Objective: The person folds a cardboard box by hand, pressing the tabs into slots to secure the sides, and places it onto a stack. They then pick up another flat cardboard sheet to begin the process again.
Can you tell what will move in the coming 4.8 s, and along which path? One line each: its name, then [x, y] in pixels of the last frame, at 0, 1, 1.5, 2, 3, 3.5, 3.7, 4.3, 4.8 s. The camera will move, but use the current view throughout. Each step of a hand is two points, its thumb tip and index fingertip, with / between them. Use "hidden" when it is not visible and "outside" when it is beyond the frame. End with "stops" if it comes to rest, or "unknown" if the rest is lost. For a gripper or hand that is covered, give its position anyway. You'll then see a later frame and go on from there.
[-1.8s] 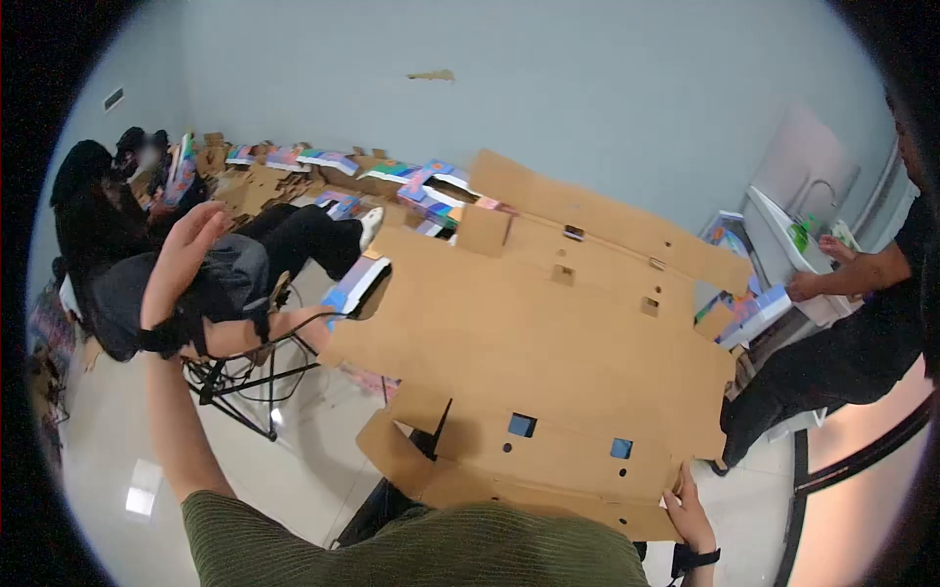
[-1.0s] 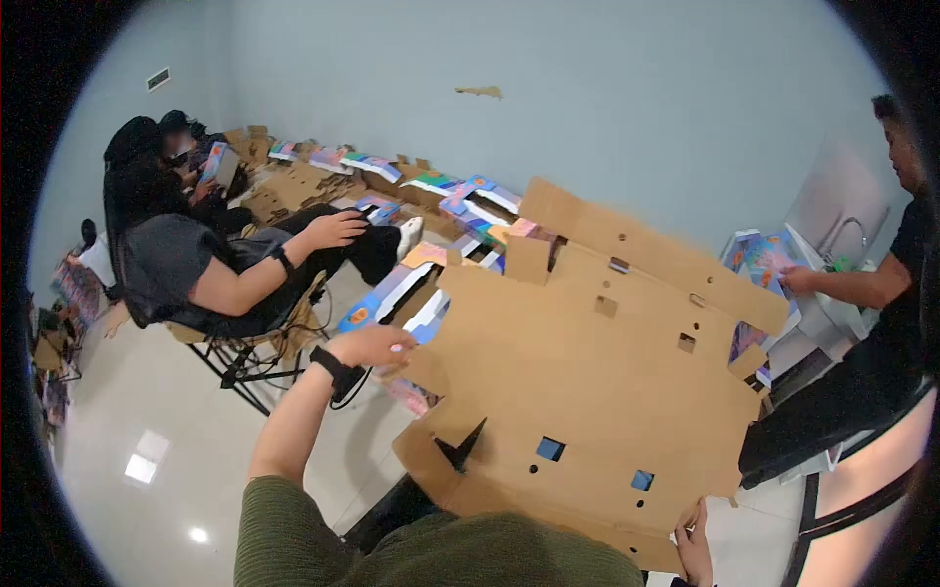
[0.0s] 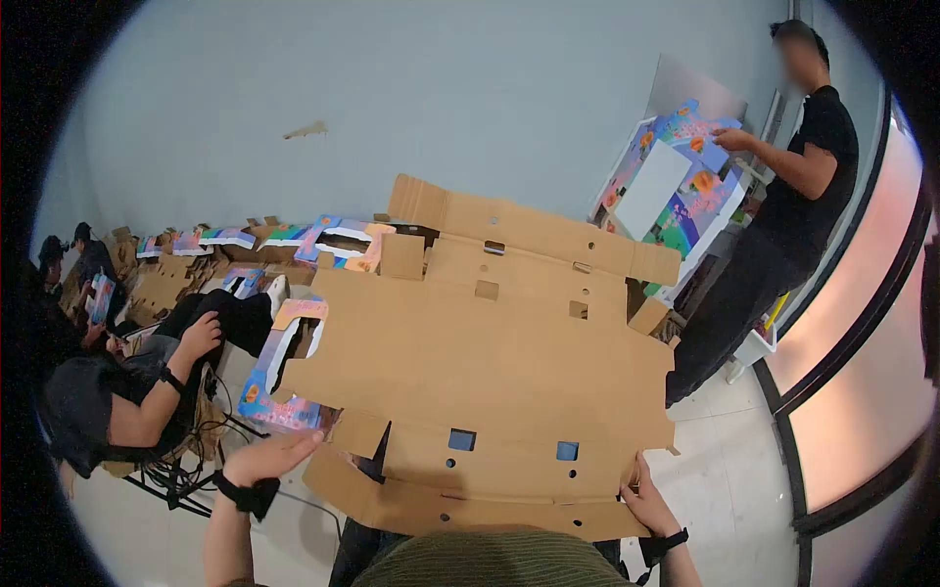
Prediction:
flat brown die-cut cardboard sheet: [496, 360] [519, 339] [491, 344] [497, 341] [475, 264] [483, 309] stops
colorful peach-print cardboard box: [289, 360] [289, 360] [289, 360] [289, 360] [289, 360] [289, 360] [289, 360] [289, 360] [306, 338]
left hand: [316, 441]/[321, 437] [361, 411]/[363, 383] [316, 356]/[331, 334] [329, 310]/[345, 299] [384, 261]/[387, 260] [409, 329]/[410, 332] [398, 322]/[397, 325] [330, 271]/[320, 266] [329, 377]/[309, 371]
right hand: [620, 488]/[642, 451] [662, 440]/[668, 413] [638, 390]/[640, 368] [611, 389]/[596, 358] [576, 301]/[561, 283] [558, 359]/[557, 348] [547, 374]/[550, 352] [565, 348]/[567, 326] [591, 310]/[587, 298]

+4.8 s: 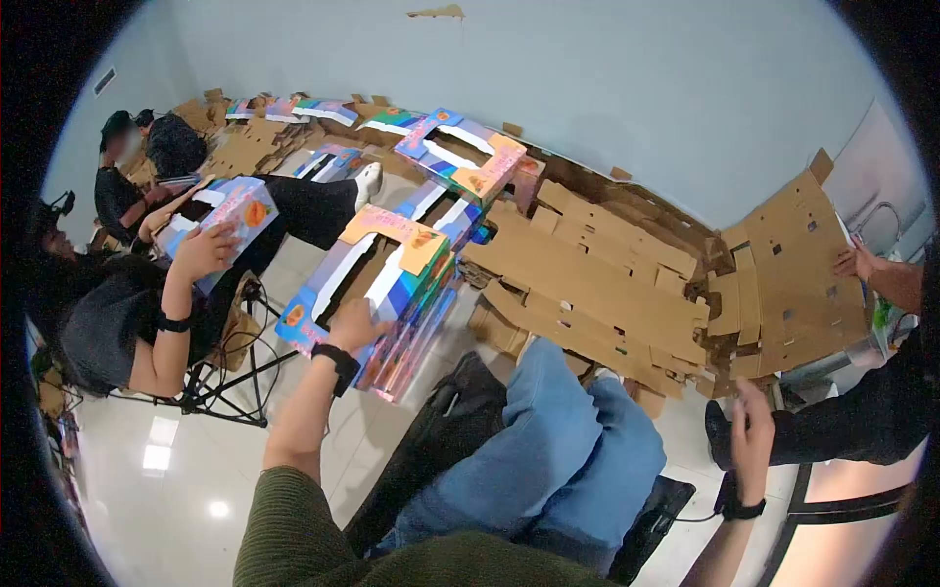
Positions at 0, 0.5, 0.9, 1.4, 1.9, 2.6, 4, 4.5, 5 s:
colorful peach-print cardboard box: [364, 286] [365, 279] [458, 243] [595, 498] [610, 502] [608, 485] [618, 485] [623, 497] [620, 496]
left hand: [388, 323]/[368, 305] [393, 321]/[352, 276] [409, 363]/[385, 262] [477, 544]/[562, 505] [485, 535]/[577, 520] [512, 542]/[580, 524] [577, 577]/[640, 539] stops
right hand: [739, 405]/[741, 384] [697, 465]/[703, 443] [691, 514]/[723, 482] outside/[677, 574] outside/[628, 578] outside/[648, 559] [704, 560]/[762, 516] [716, 494]/[763, 450] [725, 491]/[773, 446]

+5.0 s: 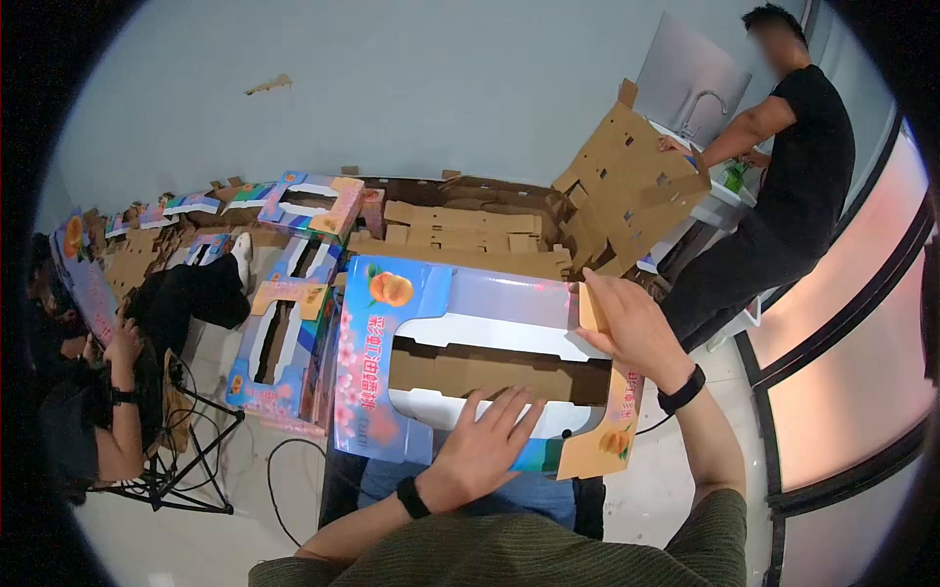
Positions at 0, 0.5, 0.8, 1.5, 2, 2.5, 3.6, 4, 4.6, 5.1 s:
colorful peach-print cardboard box: [492, 371] [489, 372] [485, 371] [470, 368] [486, 380] [480, 387] [499, 416] [493, 417] [484, 414] [472, 421]
left hand: [517, 468]/[539, 402] [515, 471]/[538, 405] [514, 470]/[536, 403] [520, 496]/[540, 419] [551, 354]/[531, 279] [547, 357]/[537, 286] [426, 389]/[426, 309] [443, 376]/[437, 318] [436, 365]/[427, 317] [429, 380]/[422, 326]
right hand: [577, 330]/[594, 277] [580, 320]/[592, 283] [588, 318]/[593, 287] [561, 314]/[569, 292] [565, 306]/[569, 290] [561, 306]/[565, 295] [696, 317]/[688, 295] [677, 351]/[679, 278] [505, 389]/[483, 300] [504, 391]/[485, 307]

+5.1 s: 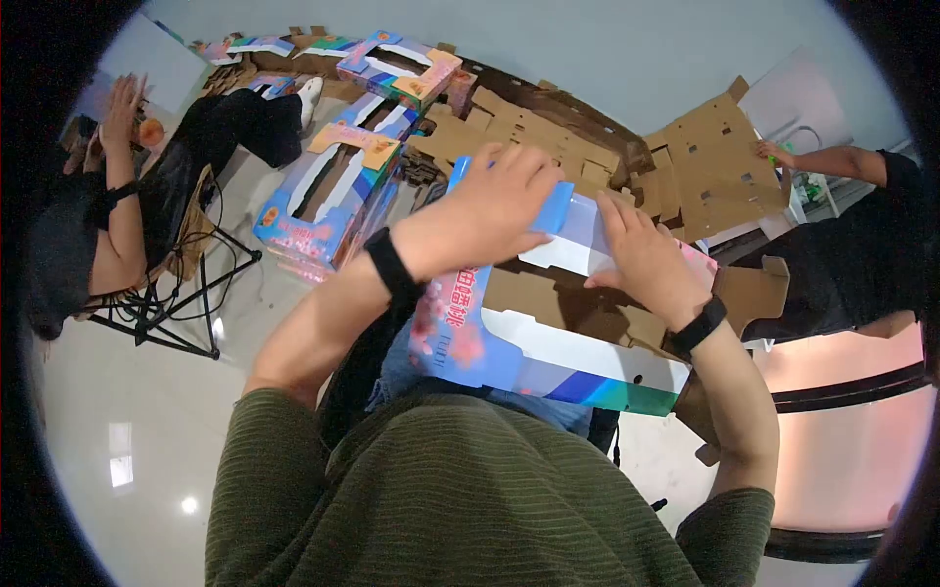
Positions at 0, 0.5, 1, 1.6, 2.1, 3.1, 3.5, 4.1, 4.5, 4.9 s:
colorful peach-print cardboard box: [561, 301] [581, 308] [582, 314] [600, 289] [603, 275] [589, 258] [584, 268] [590, 260] [590, 257] [579, 258]
left hand: [540, 242]/[561, 184] [496, 392]/[532, 355] [504, 394]/[530, 360] [536, 388]/[553, 348] [447, 307]/[425, 249] [290, 255]/[306, 182] [285, 246]/[303, 186] [302, 229]/[340, 155] [466, 263]/[548, 208] [533, 155]/[584, 120]
right hand: [592, 285]/[606, 199] [607, 459]/[625, 392] [749, 501]/[781, 444] [561, 383]/[581, 328] [583, 387]/[620, 330] [629, 412]/[635, 408] [579, 451]/[581, 414] [672, 403]/[698, 367] [682, 397]/[703, 363] [687, 395]/[707, 364]

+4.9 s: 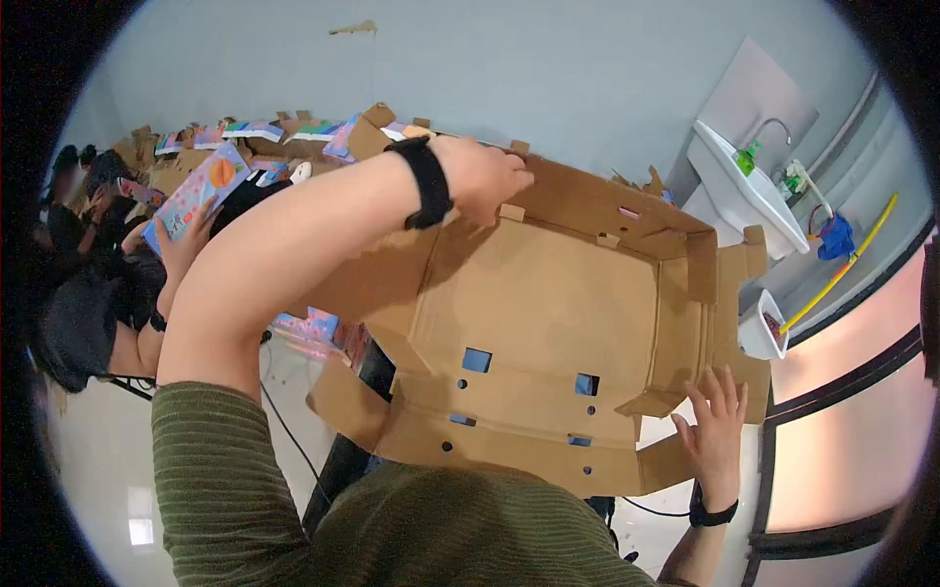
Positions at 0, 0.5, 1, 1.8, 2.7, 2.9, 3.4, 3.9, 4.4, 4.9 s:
colorful peach-print cardboard box: [536, 308] [532, 269] [534, 288] [498, 268] [441, 135] [446, 131] [473, 148] [517, 190] stops
colorful peach-print cardboard box: [198, 198] [198, 198] [198, 198] [198, 198] [198, 198] [198, 198] [198, 198] [335, 170] [315, 186] [424, 152]
left hand: [481, 222]/[525, 179] [466, 198]/[459, 150] [420, 289]/[424, 246] [360, 347]/[355, 326] [397, 194]/[396, 198] [404, 189]/[400, 191] [432, 205]/[425, 202] [368, 240]/[343, 221] [345, 269]/[307, 238] [415, 291]/[405, 205]
right hand: [678, 419]/[692, 385] [652, 428]/[671, 389] [670, 434]/[667, 429] [648, 410]/[646, 392] [619, 224]/[610, 222] [602, 212]/[593, 213] [592, 227]/[583, 225] [591, 293]/[593, 290] [591, 277]/[593, 265] [618, 258]/[629, 223]

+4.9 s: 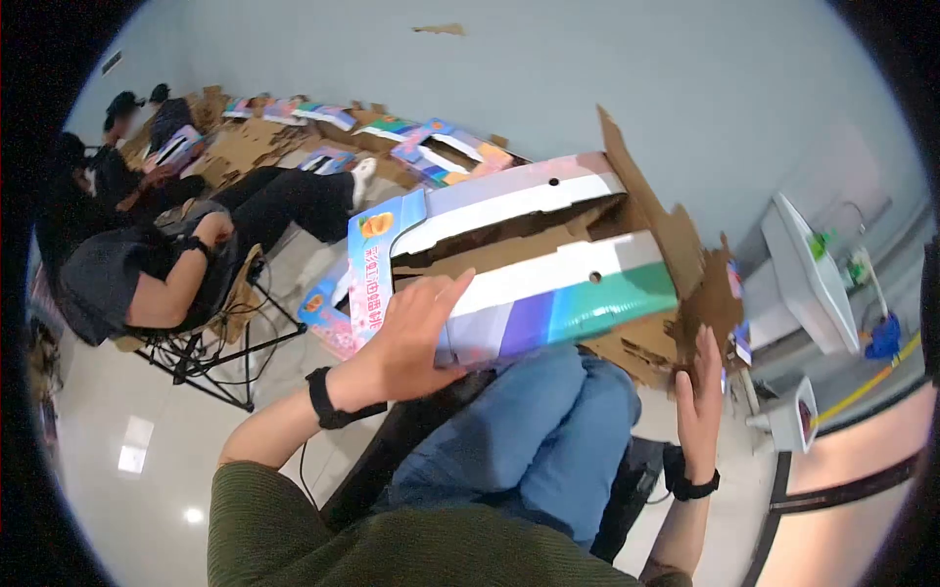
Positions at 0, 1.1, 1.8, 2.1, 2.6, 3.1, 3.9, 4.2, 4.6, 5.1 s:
colorful peach-print cardboard box: [507, 257] [554, 465] [556, 461] [560, 468] [571, 467] [569, 433] [578, 483] [583, 491] [580, 476] [646, 546]
left hand: [463, 366]/[470, 273] [460, 455]/[485, 405] [473, 466]/[479, 413] [468, 462]/[485, 413] [493, 458]/[492, 432] [485, 468]/[526, 405] [518, 331]/[541, 279] [518, 336]/[542, 281] [507, 372]/[484, 317] [503, 532]/[538, 493]
right hand: [684, 371]/[705, 333] [580, 508]/[635, 446] [578, 488]/[618, 429] [579, 490]/[620, 430] [579, 493]/[621, 434] [581, 495]/[622, 434] [583, 500]/[620, 436] [590, 499]/[623, 436] [682, 408]/[673, 360] [678, 375]/[641, 322]

